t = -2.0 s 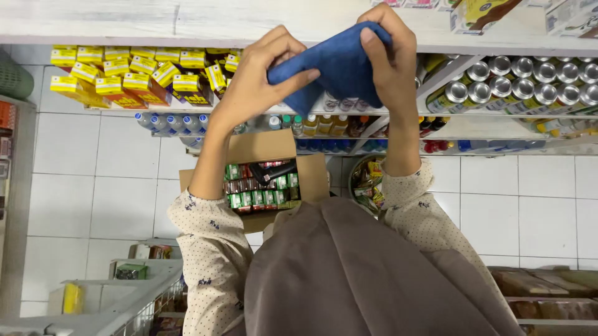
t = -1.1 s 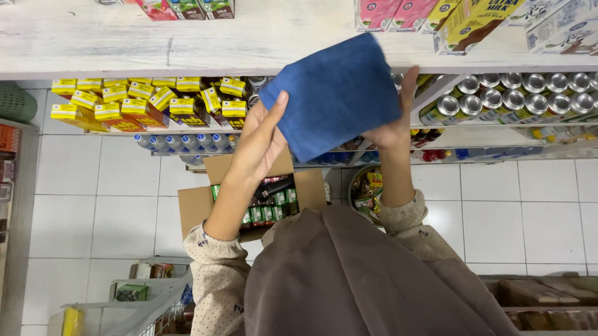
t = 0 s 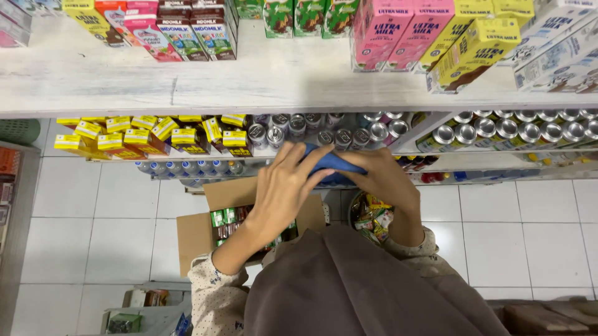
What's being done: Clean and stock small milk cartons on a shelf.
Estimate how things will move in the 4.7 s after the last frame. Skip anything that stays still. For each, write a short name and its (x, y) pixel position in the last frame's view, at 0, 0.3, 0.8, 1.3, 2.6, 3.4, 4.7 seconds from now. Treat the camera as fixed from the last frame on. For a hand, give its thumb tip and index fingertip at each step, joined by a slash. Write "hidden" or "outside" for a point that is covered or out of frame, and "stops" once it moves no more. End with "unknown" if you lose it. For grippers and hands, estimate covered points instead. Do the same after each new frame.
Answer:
blue cleaning cloth: (329, 161) (325, 141) (319, 71) (313, 91) (276, 47) (272, 85) (256, 62)
left hand: (329, 173)/(327, 145) (301, 147)/(307, 125) (296, 77)/(310, 55) (286, 115)/(306, 84) (265, 76)/(277, 52) (240, 85)/(258, 59) (239, 37)/(225, 16)
right hand: (343, 174)/(332, 153) (342, 151)/(323, 122) (334, 79)/(322, 50) (343, 120)/(318, 84) (307, 82)/(290, 53) (277, 91)/(273, 74) (272, 84)/(264, 79)

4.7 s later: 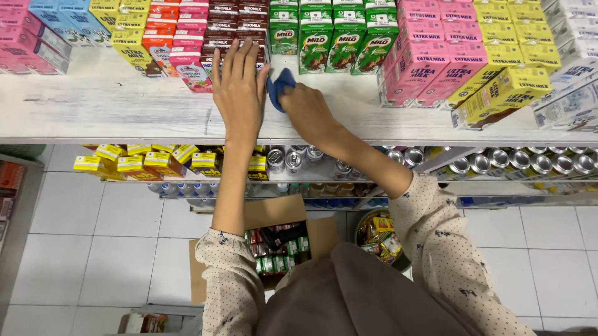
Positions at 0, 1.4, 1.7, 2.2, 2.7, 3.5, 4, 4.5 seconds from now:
blue cleaning cloth: (280, 89) (368, 130) (466, 131) (359, 134) (356, 91) (301, 117) (315, 114) (323, 169)
left hand: (269, 68)/(256, 49) (403, 93)/(405, 48) (452, 129)/(467, 110) (340, 138)/(360, 118) (340, 86)/(354, 63) (277, 130)/(288, 114) (300, 115)/(302, 103) (305, 164)/(306, 156)
right hand: (296, 110)/(288, 105) (389, 145)/(369, 129) (466, 145)/(467, 129) (361, 137)/(361, 125) (362, 96)/(355, 73) (303, 115)/(299, 120) (321, 111)/(310, 100) (327, 150)/(316, 151)

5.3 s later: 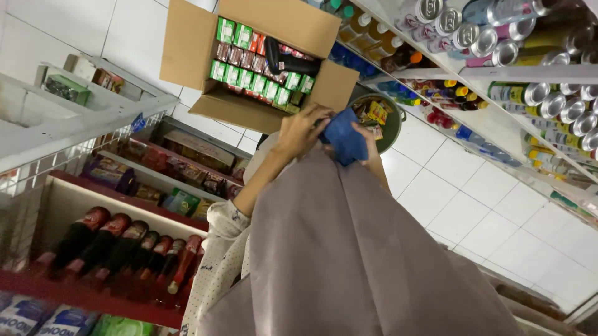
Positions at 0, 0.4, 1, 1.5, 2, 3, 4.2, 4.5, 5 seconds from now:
blue cleaning cloth: (344, 136) (383, 176) (397, 135) (372, 115) (468, 185) (374, 171) (409, 201) (464, 170) (411, 123)
small green Milo carton: hidden (293, 98) (315, 122) (329, 117) (357, 127) (336, 103) (344, 113) (363, 151) (355, 119)
left hand: (326, 120)/(328, 109) (299, 98)/(301, 91) (308, 129)/(300, 89) (319, 96)/(338, 58) (325, 115)/(344, 53) (303, 84)/(325, 33) (322, 90)/(357, 79) (350, 115)/(380, 112) (349, 96)/(365, 72)
right hand: (359, 118)/(339, 117) (392, 164)/(377, 160) (412, 125)/(399, 117) (356, 129)/(381, 89) (449, 211)/(452, 164) (369, 193)/(356, 166) (390, 205)/(406, 190) (437, 211)/(434, 145) (385, 150)/(417, 107)

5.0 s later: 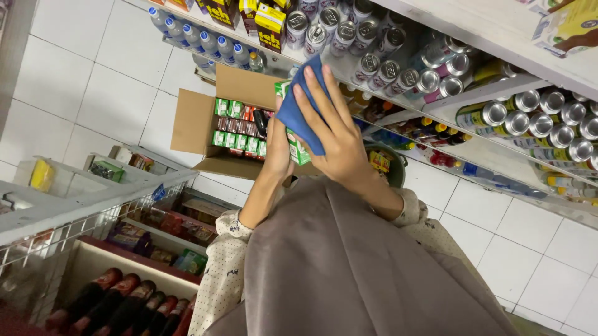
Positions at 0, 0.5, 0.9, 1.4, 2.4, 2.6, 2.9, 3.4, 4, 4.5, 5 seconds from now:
blue cleaning cloth: (303, 105) (324, 144) (343, 131) (354, 141) (299, 149) (325, 170) (332, 123) (318, 127) (300, 124) (293, 121) (297, 125)
small green Milo carton: (293, 126) (302, 104) (306, 113) (305, 127) (262, 132) (255, 129) (259, 160) (289, 165) (255, 164) (225, 177) (222, 177)
left hand: (279, 106)/(295, 90) (274, 87)/(279, 55) (285, 96)/(312, 96) (294, 113)/(310, 111) (240, 116)/(254, 85) (232, 119)/(234, 85) (248, 163)/(265, 126) (283, 169)/(302, 142) (249, 163)/(256, 131) (209, 171)/(210, 155) (202, 173)/(215, 159)
right hand: (295, 131)/(297, 89) (318, 163)/(310, 135) (329, 162)/(333, 114) (408, 139)/(352, 146) (277, 178)/(292, 133) (293, 162)/(317, 156) (365, 121)/(340, 107) (326, 124)/(331, 94) (346, 112)/(333, 113) (316, 108)/(305, 112) (317, 130)/(320, 124)

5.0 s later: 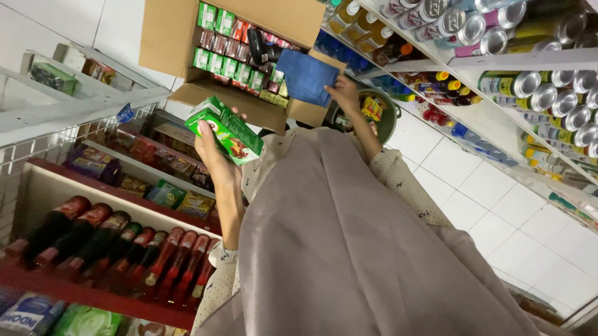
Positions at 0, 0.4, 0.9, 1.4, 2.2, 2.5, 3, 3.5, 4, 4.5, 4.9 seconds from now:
blue cleaning cloth: (306, 77) (301, 77) (309, 98) stops
small green Milo carton: (224, 131) (221, 140) (212, 156) (187, 140) (237, 65) (240, 38) (242, 38) (216, 38) (168, 143) (203, 134) (303, 79)
black handheld barcode scanner: (263, 49) (263, 49) (262, 55) (260, 51) (389, 96) (358, 121) (331, 129) (333, 95) (255, 64) (251, 64) (275, 85)
left hand: (202, 123)/(217, 106) (204, 134)/(209, 109) (179, 157)/(203, 123) (154, 139)/(187, 96) (216, 65)/(240, 43) (230, 19)/(241, 6) (238, 23)/(249, 13) (226, 50)/(219, 8) (154, 145)/(165, 111) (167, 127)/(203, 108) (297, 74)/(297, 51)
right hand: (324, 86)/(329, 81) (292, 66)/(294, 46) (272, 72)/(271, 46) (261, 84)/(267, 52) (388, 101)/(370, 89) (370, 128)/(364, 102) (350, 133)/(350, 106) (327, 125)/(328, 100) (261, 83)/(267, 60) (251, 82)/(258, 49) (316, 106)/(322, 73)

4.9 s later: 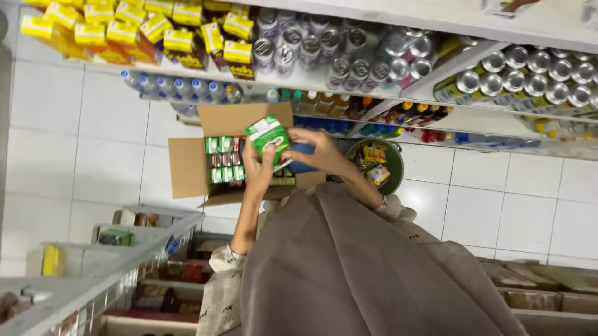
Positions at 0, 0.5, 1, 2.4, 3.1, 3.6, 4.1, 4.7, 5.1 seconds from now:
small green Milo carton: (269, 143) outside outside outside hidden hidden hidden hidden hidden
black handheld barcode scanner: (254, 155) (296, 178) (296, 178) (296, 178) (296, 178) (227, 155) (237, 153) (234, 149) (234, 149)
left hand: (263, 141)/(259, 126) outside outside outside (185, 120)/(179, 111) (231, 181)/(217, 175) (235, 183)/(229, 165) (241, 181)/(229, 164) (257, 178)/(251, 169)
right hand: (286, 156)/(281, 133) outside outside outside (347, 93)/(353, 89) (250, 170)/(245, 148) (259, 163)/(249, 143) (256, 153)/(235, 141) (260, 152)/(254, 133)

